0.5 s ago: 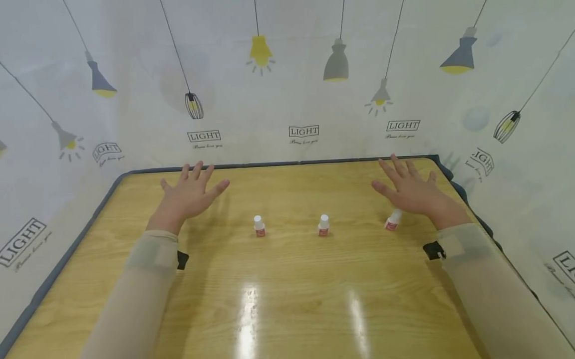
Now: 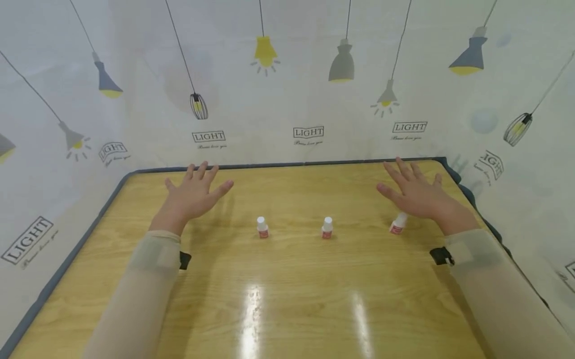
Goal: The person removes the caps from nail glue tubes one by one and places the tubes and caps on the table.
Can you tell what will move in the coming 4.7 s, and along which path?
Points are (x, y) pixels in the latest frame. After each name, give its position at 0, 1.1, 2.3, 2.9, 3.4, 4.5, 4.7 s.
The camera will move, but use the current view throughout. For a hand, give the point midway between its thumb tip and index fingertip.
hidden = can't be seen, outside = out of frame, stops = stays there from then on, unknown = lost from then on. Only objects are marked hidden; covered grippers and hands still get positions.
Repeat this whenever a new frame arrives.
left hand: (229, 173) (281, 169) (392, 208) (396, 221) (395, 227) stops
right hand: (377, 174) (378, 182) (396, 194) (396, 215) stops

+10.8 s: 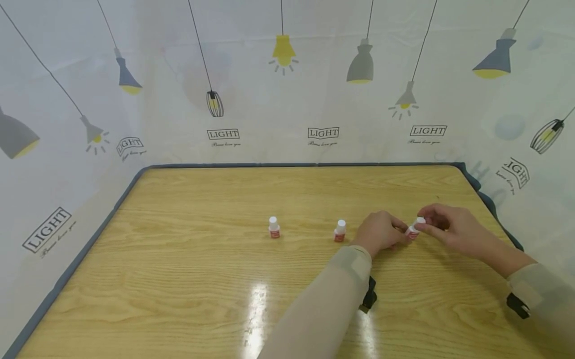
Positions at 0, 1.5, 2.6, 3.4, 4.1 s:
white nail glue cap with brush: (420, 221) (432, 209) (434, 215) (424, 232) (424, 232)
right hand: (411, 220) (426, 207) (423, 216) (413, 233) (413, 234)

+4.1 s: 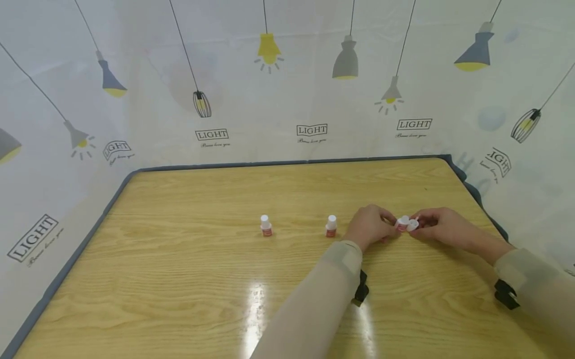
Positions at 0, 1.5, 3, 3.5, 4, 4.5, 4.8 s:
left hand: (395, 227) (392, 227) (322, 224) (327, 230) (332, 231) stops
right hand: (402, 227) (411, 221) (334, 208) (329, 216) stops

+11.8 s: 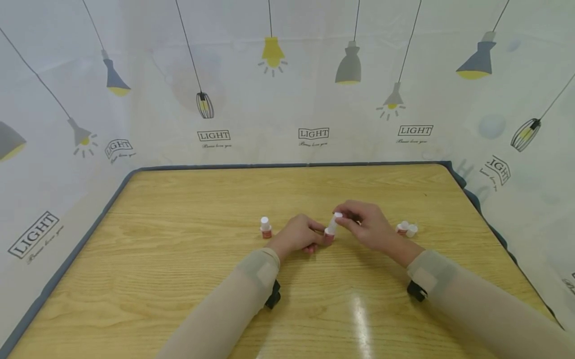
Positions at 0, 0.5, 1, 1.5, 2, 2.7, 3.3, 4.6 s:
white nail glue cap with brush: (337, 217) (340, 215) (341, 216) (341, 212) (345, 210) (345, 218) (346, 222) (341, 231)
right hand: (333, 216) (336, 213) (338, 213) (339, 210) (345, 209) (341, 218) (342, 223) (339, 232)

